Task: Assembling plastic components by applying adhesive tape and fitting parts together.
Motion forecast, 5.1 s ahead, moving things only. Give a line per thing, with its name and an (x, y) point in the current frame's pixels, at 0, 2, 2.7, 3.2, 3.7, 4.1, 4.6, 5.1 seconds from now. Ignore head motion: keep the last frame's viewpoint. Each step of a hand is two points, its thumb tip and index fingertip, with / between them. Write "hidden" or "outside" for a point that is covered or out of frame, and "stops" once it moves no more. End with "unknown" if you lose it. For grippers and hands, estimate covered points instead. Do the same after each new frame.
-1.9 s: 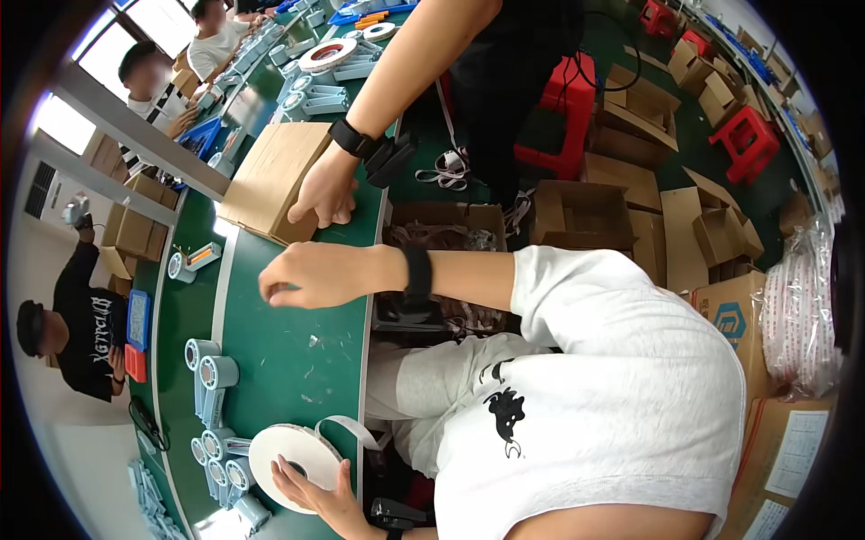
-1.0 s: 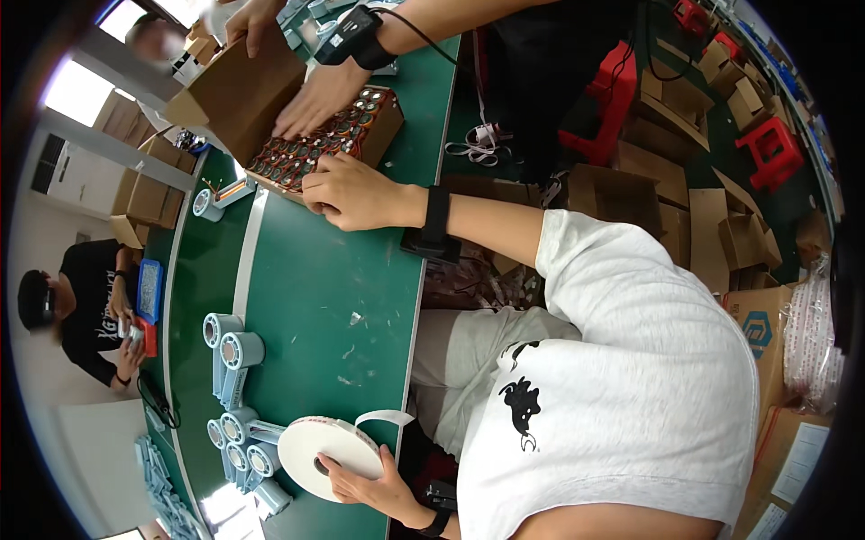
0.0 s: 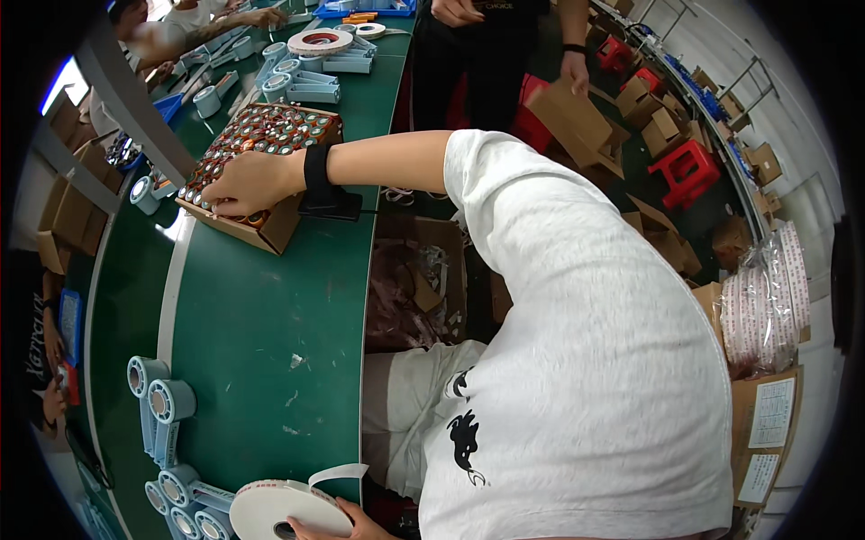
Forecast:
orange battery with wire lead: hidden hidden hidden hidden (453, 296) (370, 261) (259, 329) hidden
left hand: (333, 498)/(288, 519) (353, 521)/outside (335, 311)/(329, 257) (348, 383)/(334, 326) (351, 275)/(348, 206) (326, 255)/(291, 228) (249, 306)/(203, 301) (252, 300)/(218, 289)
right hand: (220, 215)/(220, 202) (397, 209)/(385, 207) (440, 331)/(443, 333) (446, 333)/(447, 335) (456, 295)/(457, 296) (349, 219)/(355, 230) (241, 225)/(236, 184) (224, 220)/(229, 206)

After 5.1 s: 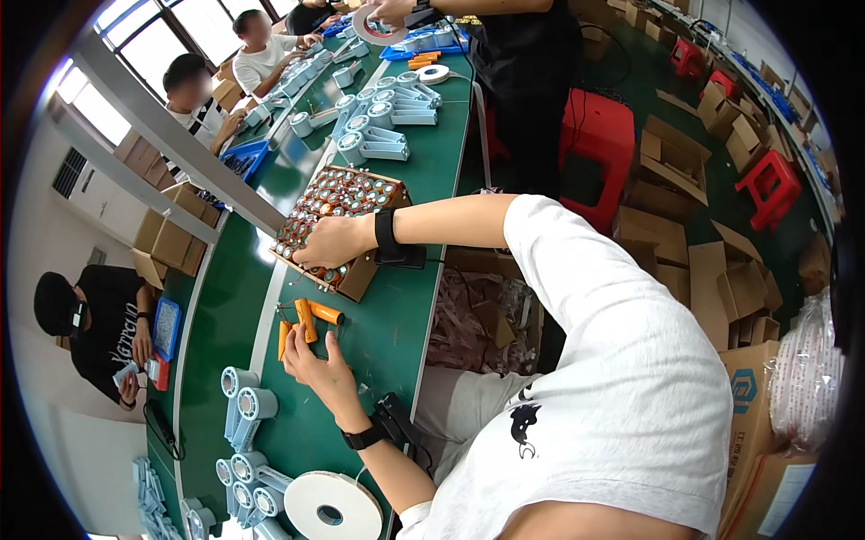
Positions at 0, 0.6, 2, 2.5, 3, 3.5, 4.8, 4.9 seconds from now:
white foam tape roll: (331, 510) (331, 510) (334, 505) (324, 469) (324, 469) (324, 469) (294, 488) (291, 489)
bunch of orange batteries: hidden (296, 242) (305, 329) stops
orange battery with wire lead: hidden hidden (355, 312) (372, 343) (374, 361) (374, 381) (308, 449) (306, 445)
light blue fan housing: hidden hidden hidden hidden (195, 471) outside outside outside
light blue fan housing: hidden hidden hidden hidden (181, 459) outside outside outside
left hand: (329, 336)/(301, 326) (329, 339)/(291, 334) (393, 509)/(335, 510) (286, 488)/(260, 473) (209, 490)/(195, 486) outside (362, 469)/(295, 490) (359, 472)/(294, 490)
right hand: (306, 270)/(311, 257) (260, 211)/(267, 210) (373, 312)/(356, 303) (365, 359)/(361, 350) (365, 371)/(365, 367) (365, 395)/(367, 387) (319, 457)/(307, 440) (313, 454)/(305, 437)

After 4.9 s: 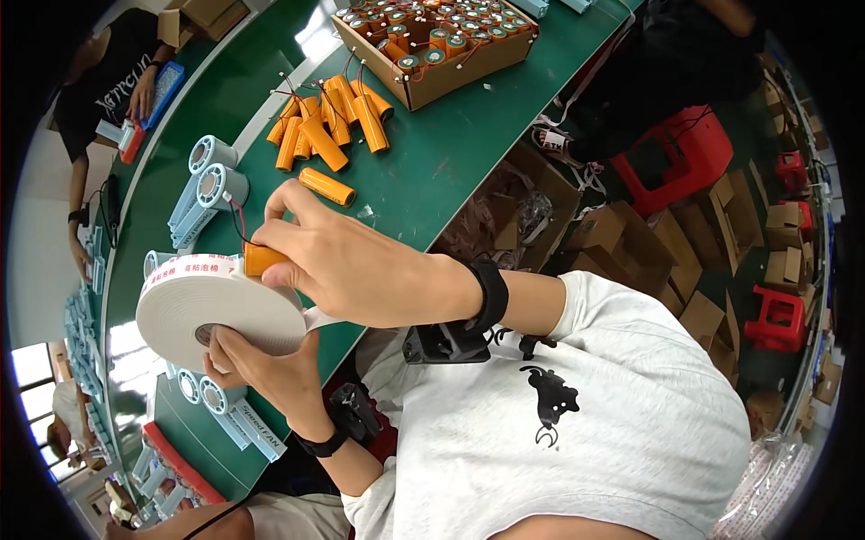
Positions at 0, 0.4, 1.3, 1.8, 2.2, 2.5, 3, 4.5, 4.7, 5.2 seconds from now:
white foam tape roll: (219, 315) (242, 278) (338, 197) stops
orange battery with wire lead: (266, 261) (292, 188) (308, 443) (293, 352) (286, 365) (283, 361) (278, 356) hidden (289, 340) (306, 341)
light blue fan housing: (241, 412) (241, 412) (250, 401) (261, 374) (253, 366) (250, 368) (249, 371) (265, 353) stops
left hand: (310, 317)/(221, 317) (332, 282)/(251, 271) (234, 379)/(216, 358) (255, 379)/(240, 364) (265, 382)/(255, 375) (242, 374)/(234, 362) (259, 383)/(238, 355) (270, 372)/(263, 364) (258, 366)/(256, 363) (246, 362)/(248, 358)
right hand: (271, 277)/(269, 248) (292, 141)/(279, 154) (324, 451)/(305, 442) (268, 377)/(255, 363) (279, 385)/(261, 376) (273, 372)/(260, 371) (273, 373)/(272, 366) (296, 372)/(284, 366) (285, 359)/(270, 354) (287, 360)/(280, 351)

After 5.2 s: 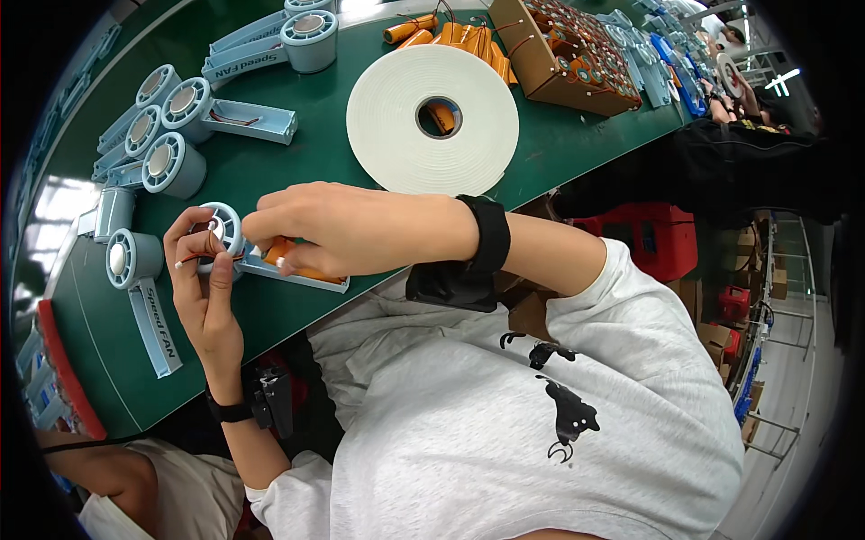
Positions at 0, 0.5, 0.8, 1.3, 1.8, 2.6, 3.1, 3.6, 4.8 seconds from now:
orange battery with wire lead: (295, 261) (276, 268) (311, 270) (346, 262) (343, 226) (340, 166) (377, 26) outside outside
light blue fan housing: (249, 252) (238, 258) (246, 260) (252, 256) (240, 258) (351, 124) outside outside outside
left hand: (223, 249)/(224, 248) (232, 270)/(229, 269) (235, 276)/(233, 276) (250, 272)/(249, 273) (245, 279)/(232, 265) (306, 161)/(202, 26) unknown
right hand: (286, 268)/(283, 253) (284, 277)/(270, 261) (297, 282)/(279, 257) (344, 273)/(330, 240) (286, 282)/(274, 271) (379, 188)/(326, 130) outside unknown

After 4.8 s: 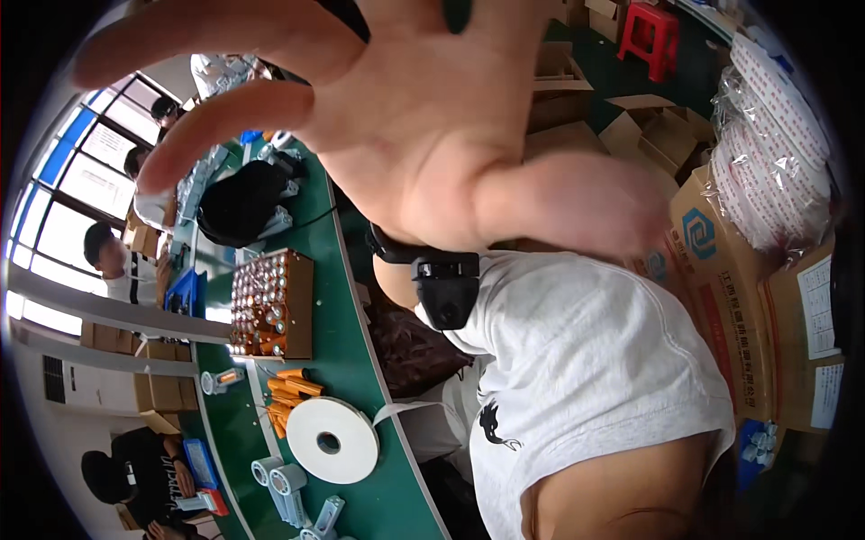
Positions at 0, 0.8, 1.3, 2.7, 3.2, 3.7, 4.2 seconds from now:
white foam tape roll: (331, 440) (331, 440) (331, 440) (346, 513) (323, 495) (317, 487) (321, 523)
orange battery with wire lead: hidden hidden hidden hidden (238, 306) (331, 430) (343, 419)
left hand: (216, 518)/(125, 466) (282, 470)/(228, 441) (324, 485)/(276, 483) (396, 507)/(357, 512) (376, 469)/(326, 492) (368, 468)/(322, 495) (350, 508)/(319, 523)
right hand: (449, 109)/outside (269, 252)/(237, 228) (264, 216)/(176, 156) (268, 323)/(261, 328) (229, 305)/(225, 298) (340, 460)/(334, 449) (329, 427)/(340, 434)

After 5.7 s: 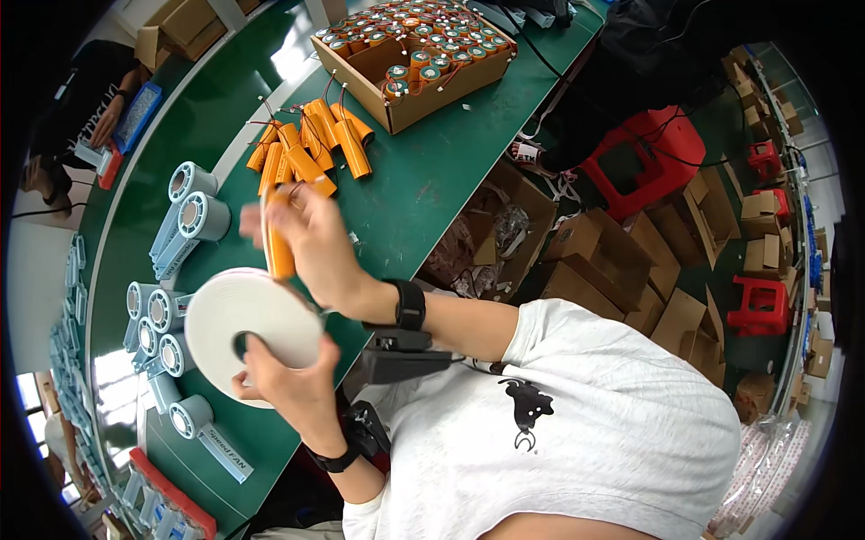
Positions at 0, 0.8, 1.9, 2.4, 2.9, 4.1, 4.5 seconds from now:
white foam tape roll: (251, 337) (318, 305) (318, 305) (318, 305) (318, 305) (318, 302) (264, 308)
orange battery with wire lead: (310, 209) (310, 209) (310, 209) (310, 209) (310, 209) (377, 202) (372, 323)
orange battery with wire lead: (280, 236) (241, 325) (329, 314) (315, 335) (309, 337) (196, 141) (196, 141)
light blue fan housing: (169, 309) (165, 297) (301, 340) (284, 344) (284, 353) (182, 161) (182, 161)
left hand: (335, 336)/(262, 332) (170, 328)/(161, 295) (294, 347)/(289, 331) (284, 341)/(276, 317) (293, 361)/(267, 323) (361, 349)/(316, 316) (342, 318)/(282, 291)
right hand: (267, 192)/(263, 193) (255, 334)/(231, 309) (332, 306)/(310, 281) (326, 340)/(311, 334) (319, 333)/(297, 326) (373, 219)/(355, 206) (366, 397)/(366, 371)

